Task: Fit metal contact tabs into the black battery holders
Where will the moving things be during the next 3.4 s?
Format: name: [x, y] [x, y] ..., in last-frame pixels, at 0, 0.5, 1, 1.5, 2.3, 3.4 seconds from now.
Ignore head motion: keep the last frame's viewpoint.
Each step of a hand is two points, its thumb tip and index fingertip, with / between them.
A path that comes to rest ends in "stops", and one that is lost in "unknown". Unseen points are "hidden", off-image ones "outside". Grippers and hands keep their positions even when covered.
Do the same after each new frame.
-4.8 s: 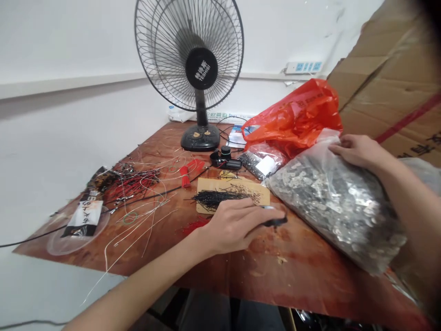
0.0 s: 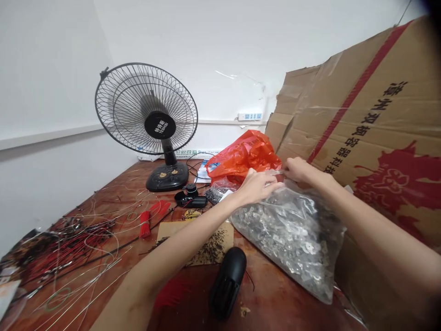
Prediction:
clear bag of metal tabs: [291, 233] [297, 237] [297, 233] [296, 233] [295, 235] [285, 222]
left hand: [283, 185]/[271, 192] [294, 195]/[288, 191] [298, 186]/[290, 190] [290, 194]/[284, 198] [299, 190]/[299, 192] [314, 204]/[303, 200]
right hand: [282, 174]/[287, 177] [283, 186]/[290, 188] [294, 180]/[296, 184] [291, 180]/[298, 184] [298, 187]/[304, 188] [301, 189]/[312, 186]

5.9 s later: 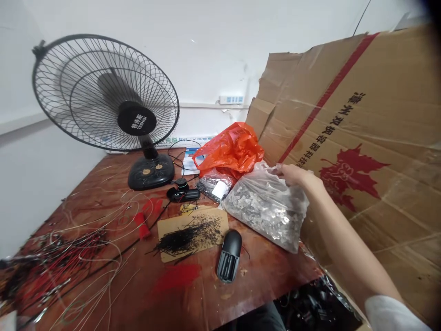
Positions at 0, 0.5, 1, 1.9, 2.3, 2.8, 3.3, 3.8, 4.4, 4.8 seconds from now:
black battery holder: [229, 255] [229, 255] [229, 255] [229, 255] [213, 253] [202, 235] [211, 242] [207, 268] [233, 298] [229, 288]
small metal contact tab: hidden hidden hidden [249, 214] [227, 230] [225, 229] hidden hidden [229, 243] [223, 235]

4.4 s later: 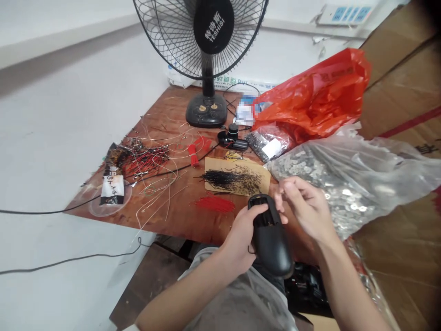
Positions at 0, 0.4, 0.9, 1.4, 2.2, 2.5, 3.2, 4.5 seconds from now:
black battery holder: [269, 235] [267, 229] [264, 227] [264, 236] [265, 243] [266, 244] [268, 250] [272, 254]
small metal contact tab: [282, 192] [275, 184] [284, 186] [274, 192] [269, 194] [266, 199] [262, 208] [257, 212]
left hand: [267, 204]/[273, 205] [262, 205]/[275, 206] [260, 204]/[275, 206] [259, 210]/[271, 206] [262, 230]/[272, 211] [262, 228]/[273, 213] [264, 233]/[273, 215] [271, 238]/[280, 220]
right hand: [284, 187]/[279, 195] [277, 186]/[273, 184] [285, 192]/[279, 183] [273, 200]/[265, 192] [272, 202]/[267, 190] [272, 206]/[267, 195] [271, 212]/[266, 209] [268, 215]/[261, 215]

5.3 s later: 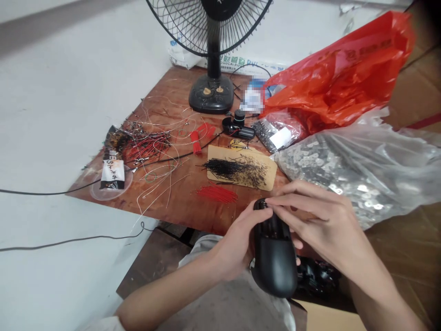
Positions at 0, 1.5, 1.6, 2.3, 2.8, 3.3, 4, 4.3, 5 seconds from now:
left hand: [274, 210]/[282, 205] [270, 192]/[280, 194] [270, 192]/[280, 194] [257, 191]/[290, 207] [267, 190]/[292, 211] [263, 188]/[294, 210] [267, 192]/[290, 205] [267, 191]/[292, 215] [268, 191]/[290, 205]
right hand: [278, 209]/[269, 207] [281, 190]/[257, 182] [280, 192]/[257, 183] [277, 196]/[257, 181] [277, 195]/[257, 184] [279, 194]/[258, 182] [281, 196]/[258, 187] [282, 196]/[259, 187] [278, 196]/[259, 186]

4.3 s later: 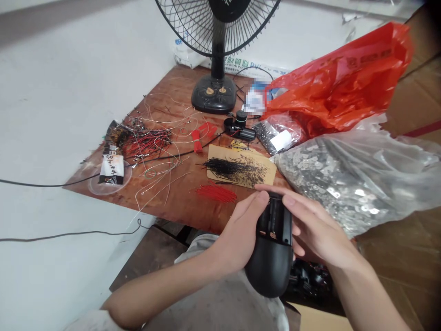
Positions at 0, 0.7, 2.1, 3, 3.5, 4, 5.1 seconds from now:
black battery holder: [271, 245] [271, 244] [268, 255] [266, 252] [264, 247] [264, 246] [259, 244]
left hand: [267, 191]/[291, 215] [268, 191]/[289, 206] [262, 207]/[268, 198] [265, 205]/[275, 200] [262, 206]/[279, 200] [253, 205]/[258, 197] [250, 202]/[255, 196]
right hand: [282, 196]/[259, 187] [278, 196]/[259, 187] [278, 213]/[260, 192] [277, 212]/[260, 196] [273, 206]/[256, 193] [270, 204]/[254, 192] [267, 201]/[252, 187]

